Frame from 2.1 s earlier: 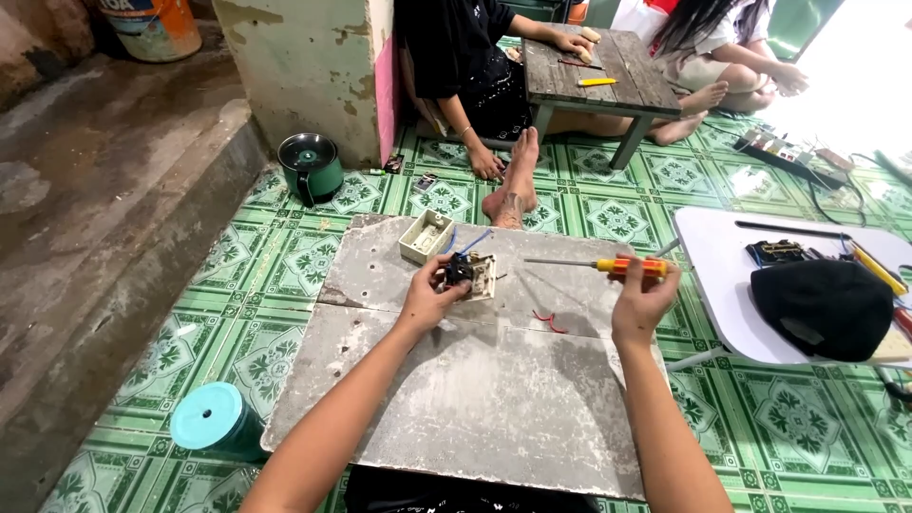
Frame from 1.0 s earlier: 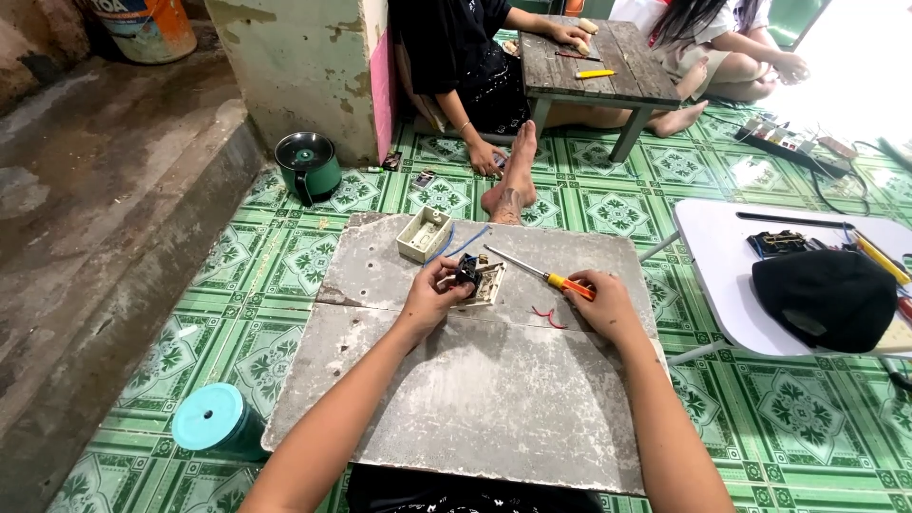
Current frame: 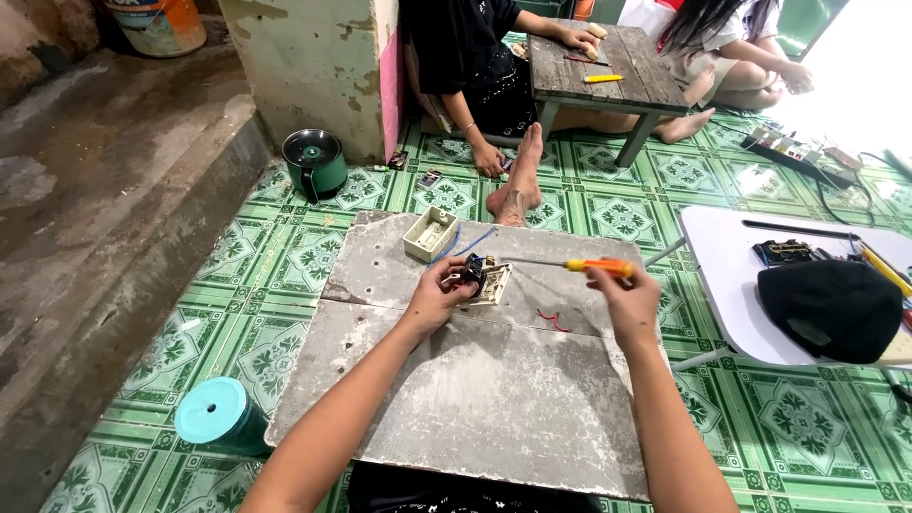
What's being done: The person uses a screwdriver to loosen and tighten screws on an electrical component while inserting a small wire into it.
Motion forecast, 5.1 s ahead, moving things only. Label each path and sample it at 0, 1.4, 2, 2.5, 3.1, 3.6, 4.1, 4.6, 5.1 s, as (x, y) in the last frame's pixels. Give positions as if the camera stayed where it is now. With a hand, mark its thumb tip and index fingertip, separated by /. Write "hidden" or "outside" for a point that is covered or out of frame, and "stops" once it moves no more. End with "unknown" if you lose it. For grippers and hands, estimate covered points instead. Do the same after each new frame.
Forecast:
left hand: (481, 290)/(472, 265) (482, 302)/(483, 279) stops
right hand: (588, 269)/(603, 259) (619, 272)/(625, 262) (617, 274)/(623, 262) (621, 274)/(626, 263) (618, 275)/(623, 264) (620, 275)/(625, 264) (622, 275)/(627, 264) (621, 274)/(625, 262) (610, 276)/(633, 245)

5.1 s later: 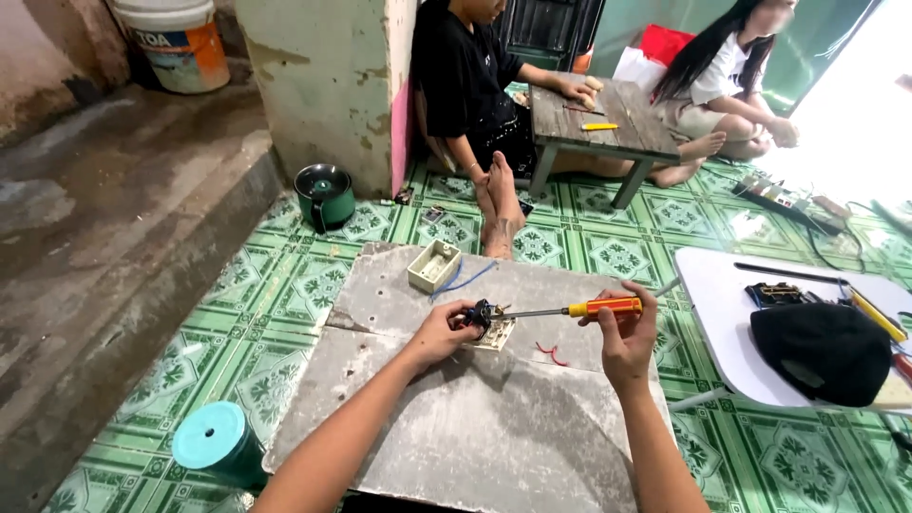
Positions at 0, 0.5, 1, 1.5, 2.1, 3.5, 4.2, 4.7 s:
yellow and red screwdriver: (574, 309) (573, 308) (574, 308) (597, 297) (561, 327) stops
black electrical component with cream faceplate: (487, 321) (485, 320) (486, 320) (474, 300) (438, 275) (453, 279) (465, 285) (455, 285)
left hand: (482, 333)/(485, 310) (483, 333)/(484, 310) (482, 333)/(483, 311) (477, 317)/(466, 296) (439, 283)/(430, 275) (458, 302)/(441, 272) (462, 305)/(451, 277) (452, 300)/(443, 277)
right hand: (607, 309)/(629, 280) (605, 305)/(620, 281) (602, 304)/(618, 289) (632, 290)/(645, 290) (565, 338)/(568, 322) (468, 292)/(467, 284) (470, 304)/(468, 296) (550, 289)/(542, 280)

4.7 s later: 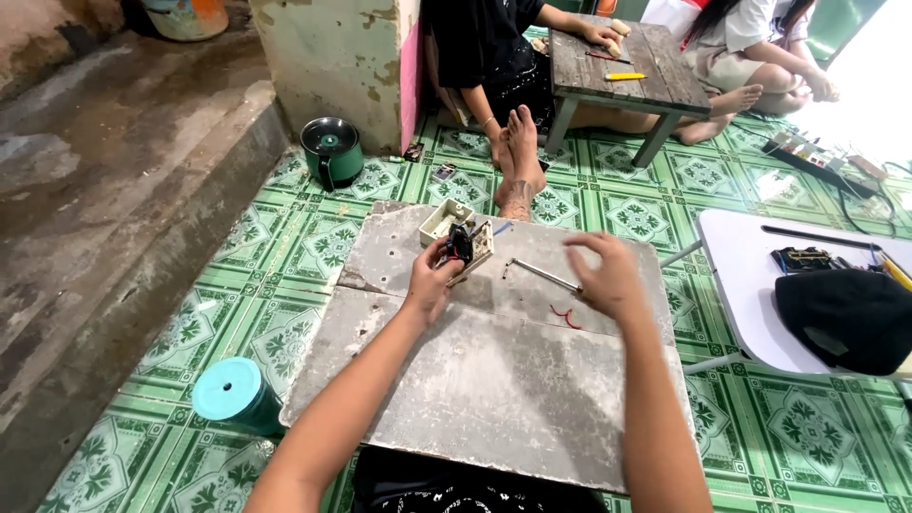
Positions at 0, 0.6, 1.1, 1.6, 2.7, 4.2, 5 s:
yellow and red screwdriver: (577, 289) (582, 272) (611, 203) (553, 225) stops
left hand: (464, 263)/(454, 239) (467, 261)/(455, 242) (466, 262)/(454, 244) (472, 267)/(466, 246) (478, 278)/(466, 247) stops
right hand: (567, 254)/(559, 244) (598, 291)/(608, 279) (652, 184)/(648, 171) (580, 204)/(580, 195) (575, 200)/(589, 188) (581, 198)/(599, 174) (574, 200)/(594, 178)

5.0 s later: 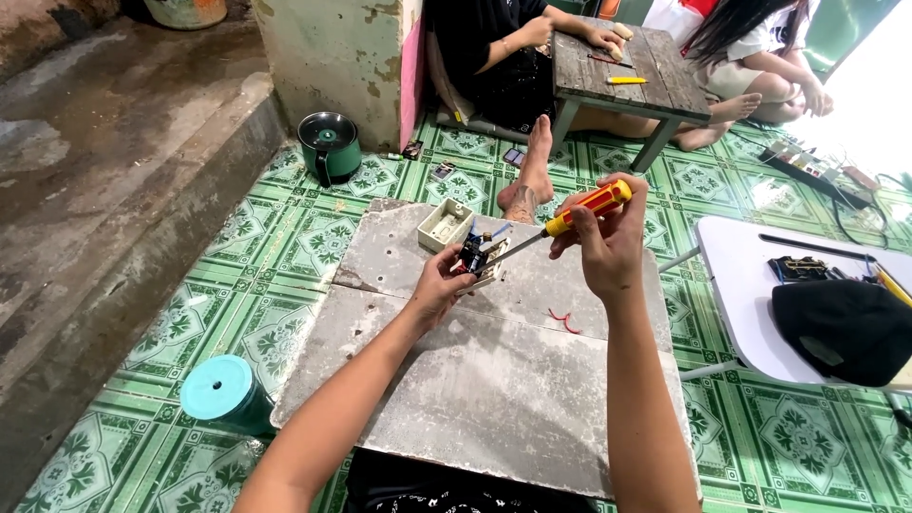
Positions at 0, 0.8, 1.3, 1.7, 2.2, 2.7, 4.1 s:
yellow and red screwdriver: (553, 227) (540, 224) (536, 227) (536, 226) (540, 231) (542, 227) (531, 231)
right hand: (579, 205)/(599, 183) (563, 211)/(588, 172) (552, 218)/(582, 171) (549, 214)/(584, 165) (552, 217)/(582, 172) (574, 208)/(593, 154) (559, 218)/(577, 166)

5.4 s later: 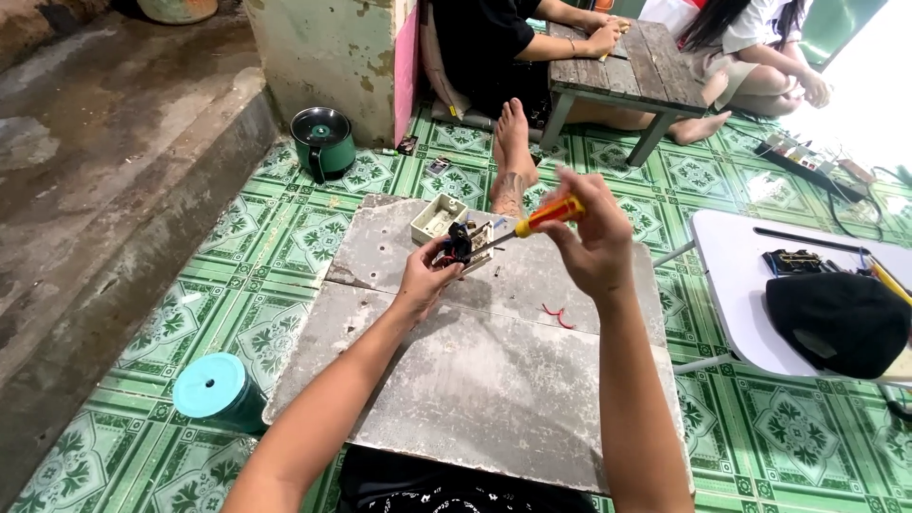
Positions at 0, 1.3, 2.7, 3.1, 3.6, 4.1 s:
right hand: (540, 221)/(562, 170) (548, 214)/(570, 158) (531, 220)/(560, 170) (536, 219)/(579, 157) (543, 211)/(568, 168) (547, 211)/(572, 172)

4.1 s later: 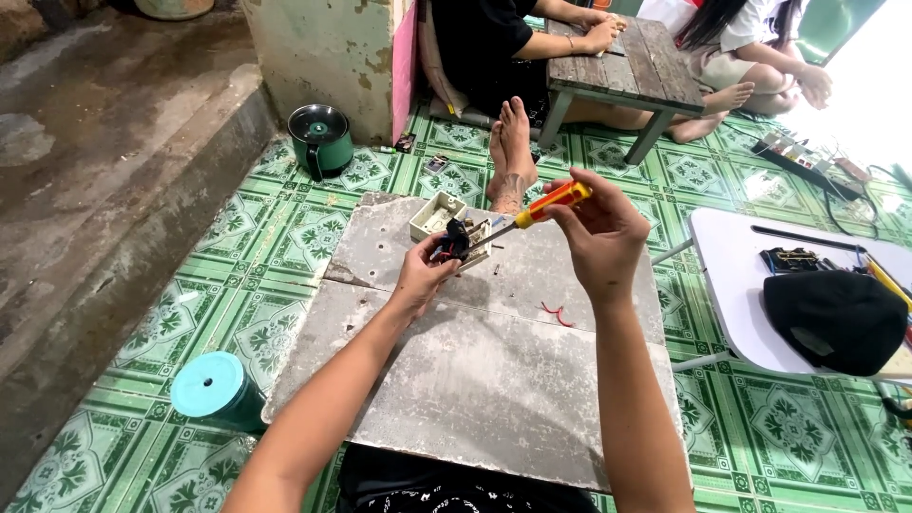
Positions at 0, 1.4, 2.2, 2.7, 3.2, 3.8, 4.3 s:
yellow and red screwdriver: (522, 219) (566, 362) (606, 321) (586, 306) stops
black electrical component with cream faceplate: (465, 242) (494, 306) stops
left hand: (462, 263)/(453, 234) (477, 315)/(494, 290) (469, 316)/(495, 284) (498, 318)/(505, 285) (497, 318)/(506, 282) (496, 316)/(508, 281) (496, 315)/(513, 288)
right hand: (547, 208)/(572, 170) (585, 386)/(570, 359) (616, 338)/(612, 324) (516, 317)/(517, 295) (514, 304)/(511, 288) (511, 304)/(512, 289) (514, 302)/(515, 295)

